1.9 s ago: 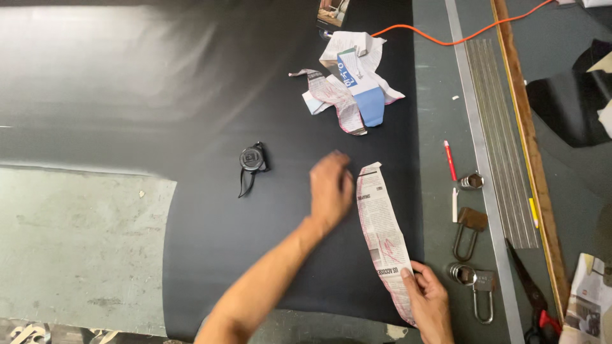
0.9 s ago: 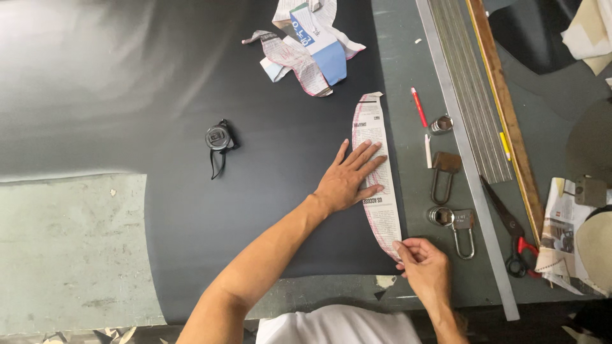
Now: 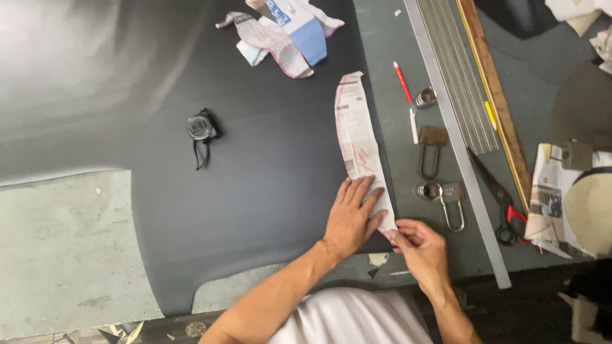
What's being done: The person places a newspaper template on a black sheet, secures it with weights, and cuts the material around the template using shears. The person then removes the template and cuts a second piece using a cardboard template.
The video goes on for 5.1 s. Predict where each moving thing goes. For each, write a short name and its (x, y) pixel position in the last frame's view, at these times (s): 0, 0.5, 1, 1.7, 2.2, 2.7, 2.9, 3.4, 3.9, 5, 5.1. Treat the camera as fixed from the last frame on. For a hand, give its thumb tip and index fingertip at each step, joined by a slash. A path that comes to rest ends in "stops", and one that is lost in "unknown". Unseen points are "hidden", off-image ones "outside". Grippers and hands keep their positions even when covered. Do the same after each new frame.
left hand: (385, 215)/(380, 188) (395, 235)/(382, 182) (393, 234)/(381, 178) (393, 246)/(376, 178) (389, 231)/(379, 178) (388, 243)/(375, 178) (387, 244)/(374, 178) (387, 244)/(371, 178) (389, 221)/(373, 177) (385, 226)/(373, 178) (385, 230)/(373, 178)
right hand: (392, 234)/(395, 224) (398, 237)/(403, 237) (402, 242)/(406, 239) (394, 232)/(403, 233) (390, 236)/(402, 237) (392, 242)/(404, 240) (393, 243)/(405, 240) (406, 233)/(407, 233) (402, 231)/(404, 233) (390, 240)/(387, 244) (389, 239)/(387, 245)

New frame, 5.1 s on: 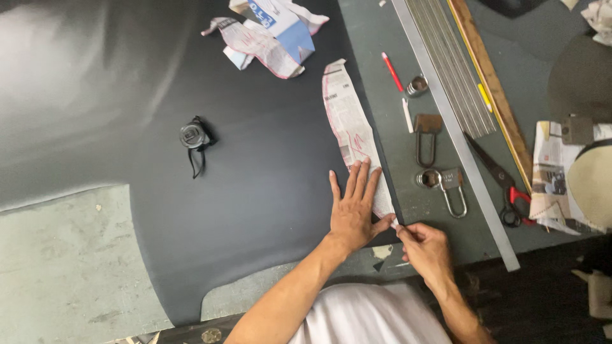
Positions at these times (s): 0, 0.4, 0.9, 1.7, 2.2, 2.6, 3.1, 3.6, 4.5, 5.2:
long curved newspaper template: (357, 143) (354, 139) (354, 136) (352, 136) (352, 135) (352, 134) (353, 133) (351, 131) (362, 144) (355, 141)
shiny metal socket: (427, 178) (427, 178) (427, 178) (427, 178) (427, 178) (427, 178) (424, 177) (382, 211) stops
silver padlock: (453, 187) (453, 187) (453, 187) (453, 187) (453, 187) (453, 187) (453, 187) (453, 187) (452, 189) (404, 170)
left hand: (392, 221)/(376, 169) (393, 219)/(374, 166) (395, 220)/(376, 165) (395, 230)/(372, 164) (395, 230)/(372, 165) (394, 229)/(372, 163) (394, 229)/(372, 161) (393, 227)/(372, 158) (347, 115)/(348, 86) (331, 93)/(335, 52)
right hand: (397, 229)/(396, 235) (396, 226)/(399, 240) (397, 226)/(399, 237) (430, 226)/(430, 235) (428, 225)/(428, 235) (425, 203)/(443, 177) (415, 189)/(426, 165) (414, 203)/(421, 175) (440, 194)/(468, 164) (408, 182)/(418, 149)

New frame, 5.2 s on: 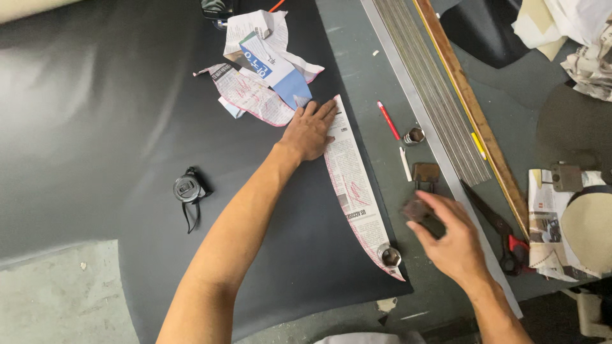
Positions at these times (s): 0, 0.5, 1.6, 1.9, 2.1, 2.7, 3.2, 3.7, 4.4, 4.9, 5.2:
silver padlock: (420, 212) (364, 189) (374, 189) stops
rusty brown padlock: (427, 176) (427, 176) (355, 153) (353, 149) (357, 148) (353, 148) (352, 152) (364, 150) stops
darker metal socket: (414, 137) (414, 137) (414, 137) (414, 137) (414, 137) (414, 137) (414, 137) (414, 143) (368, 115) (355, 114) (353, 101)
left hand: (330, 142)/(334, 107) (326, 158)/(336, 103) (329, 161)/(340, 97) (330, 160)/(340, 94) (330, 159)/(341, 92) (330, 160)/(341, 94) (331, 160)/(343, 93) (330, 133)/(342, 95) (332, 135)/(343, 98) (331, 141)/(343, 103) (318, 166)/(317, 135)
right hand: (411, 226)/(419, 194) (375, 200)/(373, 173) (348, 166)/(348, 131) (353, 161)/(357, 124) (389, 142)/(399, 113) (345, 160)/(343, 129) (347, 165)/(341, 134) (403, 149)/(415, 125) (351, 121)/(362, 100) (334, 122)/(342, 96) (402, 137)/(407, 119)

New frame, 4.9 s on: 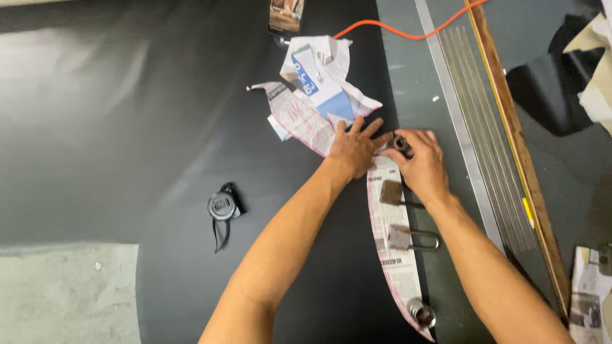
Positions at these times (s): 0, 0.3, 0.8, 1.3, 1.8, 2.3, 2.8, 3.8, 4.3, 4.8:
long curved newspaper template: (387, 231) (402, 218) stops
darker metal socket: (401, 145) (400, 131) (400, 131) hidden hidden hidden hidden hidden hidden hidden
red and black handled shears: (547, 289) (547, 289) (547, 289) (560, 285) (555, 297) (560, 309) outside outside stops
left hand: (372, 169)/(391, 133) (363, 196)/(369, 167) (437, 308)/(438, 277) (447, 322)/(444, 291) (450, 330)/(450, 304) (440, 330)/(447, 307) (444, 330)/(441, 327) (443, 335)/(438, 331) stops
right hand: (383, 152)/(396, 129) (455, 180)/(464, 163) (542, 320)/(545, 309) (552, 328)/(556, 293) (555, 333)/(552, 288) outside/(546, 315) outside outside outside outside

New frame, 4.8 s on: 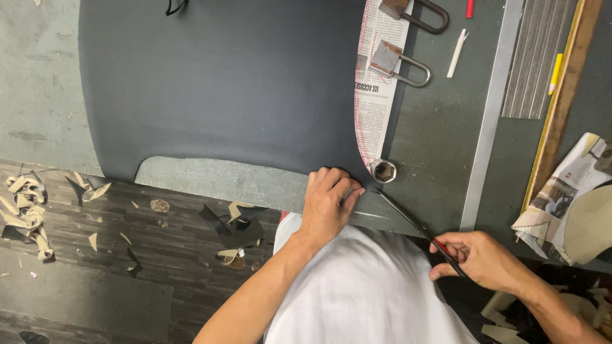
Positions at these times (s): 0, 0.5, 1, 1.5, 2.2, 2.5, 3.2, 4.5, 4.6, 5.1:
red and black handled shears: (425, 232) (422, 234) (414, 230) (407, 229) (399, 232) (393, 228) (382, 224) (367, 208) (366, 206) (365, 198)
left hand: (362, 192)/(358, 187) (363, 193)/(358, 188) (361, 193)/(357, 189) (361, 194)/(355, 190) (360, 196)/(356, 192) (361, 196)/(357, 192) (358, 197)/(358, 193) (333, 187)/(341, 168) (332, 185)/(338, 162) (334, 186)/(338, 156)
right hand: (428, 275)/(434, 257) (423, 274)/(429, 256) (415, 273)/(423, 256) (405, 272)/(415, 255) (392, 270)/(402, 257) (384, 268)/(395, 254) (370, 260)/(380, 249) (346, 241)/(357, 232) (345, 241)/(357, 232) (342, 226)/(354, 220)

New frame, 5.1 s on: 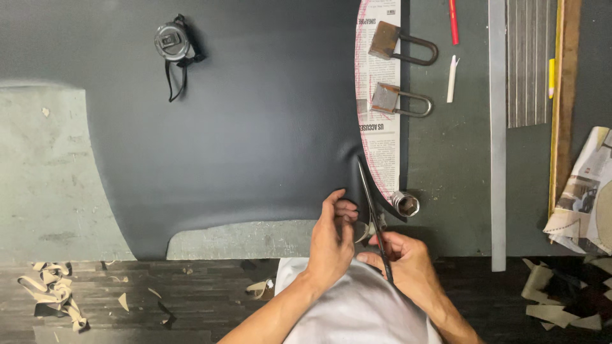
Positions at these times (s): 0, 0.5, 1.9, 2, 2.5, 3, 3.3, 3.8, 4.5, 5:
red and black handled shears: (377, 225) (377, 209) (385, 175) (384, 173) (381, 164) (374, 146) (375, 152) (373, 144) (365, 119) (357, 103)
left hand: (346, 221)/(343, 192) (346, 222)/(349, 191) (354, 236)/(374, 201) (354, 237)/(374, 201) (354, 238)/(372, 205) (358, 239)/(374, 205) (343, 221)/(363, 203) (333, 140)/(316, 59) (327, 129)/(310, 51) (320, 124)/(304, 47)
right hand: (361, 256)/(370, 244) (362, 244)/(371, 234) (365, 205)/(372, 203) (365, 203)/(372, 202) (361, 193)/(369, 191) (353, 178)/(361, 175) (352, 182)/(361, 178) (347, 172)/(361, 170) (336, 142)/(352, 144) (328, 126)/(344, 130)

